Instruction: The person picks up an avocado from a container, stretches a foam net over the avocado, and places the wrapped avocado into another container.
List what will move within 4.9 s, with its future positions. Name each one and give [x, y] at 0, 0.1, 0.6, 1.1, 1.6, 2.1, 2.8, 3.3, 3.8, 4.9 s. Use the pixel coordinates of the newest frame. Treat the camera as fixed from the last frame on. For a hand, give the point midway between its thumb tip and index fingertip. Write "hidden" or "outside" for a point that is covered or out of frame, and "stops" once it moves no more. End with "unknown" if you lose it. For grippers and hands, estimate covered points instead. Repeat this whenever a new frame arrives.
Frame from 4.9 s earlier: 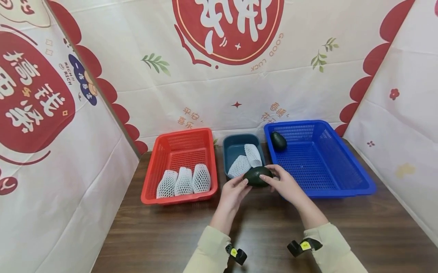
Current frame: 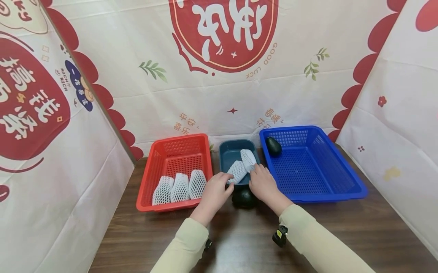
white foam net sleeve: [248, 159] [248, 159] [248, 158] [252, 156] [250, 152] [240, 174] [236, 186] [229, 188] [226, 189] [219, 191]
left hand: [241, 180] [241, 181] [240, 182] [240, 181] [240, 177] [239, 176] [240, 182] [232, 185] [227, 190] [220, 191]
right hand: [259, 176] [259, 175] [260, 168] [265, 160] [268, 155] [257, 172] [255, 183] [255, 193] [254, 198] [254, 200]

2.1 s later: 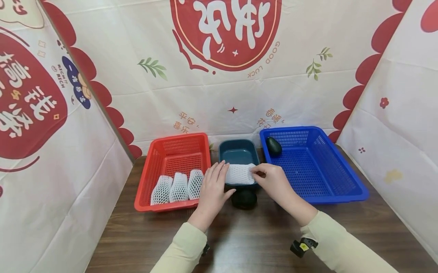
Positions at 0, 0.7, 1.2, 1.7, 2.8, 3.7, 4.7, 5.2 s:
dark green avocado: [244, 199] [244, 199] [244, 199] [244, 200] [247, 201] [253, 186] [241, 190] [239, 190]
white foam net sleeve: [240, 174] [236, 187] [229, 189] [226, 190] [219, 192] [222, 192] [227, 193] [229, 193]
left hand: [239, 177] [240, 183] [232, 186] [227, 191] [220, 191] [223, 191] [234, 191] [240, 190]
right hand: [258, 173] [255, 184] [255, 194] [253, 199] [254, 201] [265, 184] [249, 188] [251, 188]

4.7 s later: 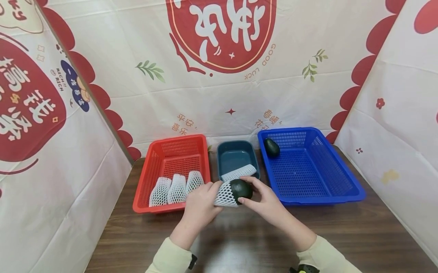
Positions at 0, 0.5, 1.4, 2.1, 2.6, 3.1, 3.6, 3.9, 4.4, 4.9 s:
dark green avocado: [237, 190] [236, 191] [230, 191] [229, 191] [229, 191] [230, 193] [233, 194] [235, 194] [237, 183] [236, 179]
white foam net sleeve: [224, 194] [225, 194] [222, 193] [224, 194] [225, 194] [228, 195] [231, 194] [233, 194] [233, 183] [233, 178]
left hand: [231, 192] [237, 190] [235, 188] [237, 186] [239, 187] [241, 188] [245, 189] [248, 191] [237, 193] [238, 187]

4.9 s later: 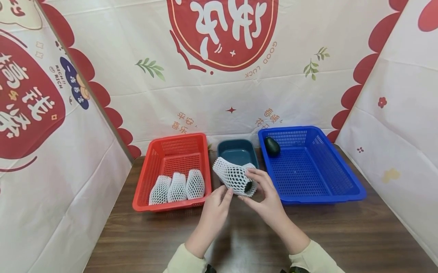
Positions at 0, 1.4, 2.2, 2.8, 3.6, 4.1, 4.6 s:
dark green avocado: [237, 178] [226, 185] [225, 183] [233, 182] [226, 184] [215, 185] [192, 186]
white foam net sleeve: [233, 177] [224, 178] [224, 178] [233, 179] [226, 181] [215, 182] [191, 183]
left hand: [239, 186] [230, 174] [228, 173] [228, 173] [221, 180] [211, 180] [197, 181]
right hand: [250, 186] [240, 192] [243, 190] [248, 185] [241, 189] [230, 192] [218, 194]

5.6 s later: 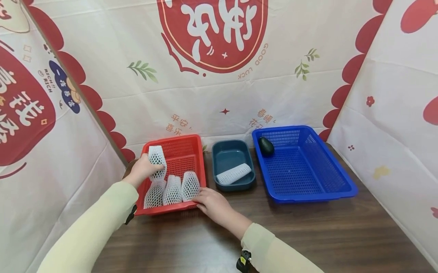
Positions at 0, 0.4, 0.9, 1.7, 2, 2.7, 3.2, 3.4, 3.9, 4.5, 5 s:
dark green avocado: [157, 165] [159, 166] [160, 168] [159, 175] [161, 174] [164, 171] [163, 171] [164, 171] [166, 168] [161, 171] [161, 171]
white foam net sleeve: [157, 162] [159, 163] [160, 166] [160, 172] [161, 172] [164, 169] [164, 168] [164, 168] [166, 167] [161, 169] [161, 169]
left hand: [165, 163] [166, 164] [165, 168] [167, 174] [170, 175] [168, 172] [166, 173] [167, 172] [179, 168] [211, 169] [241, 171]
right hand: [201, 203] [201, 203] [201, 203] [200, 204] [199, 206] [198, 206] [198, 204] [200, 202] [229, 175] [257, 159] [269, 154]

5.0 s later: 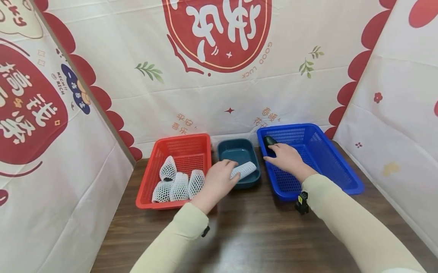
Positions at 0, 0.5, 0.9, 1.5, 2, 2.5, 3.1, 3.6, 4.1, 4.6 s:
dark green avocado: [270, 143] [270, 143] [270, 143] [270, 145] [269, 144] [270, 146] [272, 153] [279, 160] [285, 158] [285, 159]
left hand: [246, 169] [283, 185] [294, 195] [294, 196] [294, 196] [294, 195] [294, 195] [295, 196] [295, 196] [281, 179]
right hand: [274, 152] [282, 152] [284, 151] [281, 148] [279, 147] [280, 147] [279, 155] [282, 160] [288, 157] [291, 155]

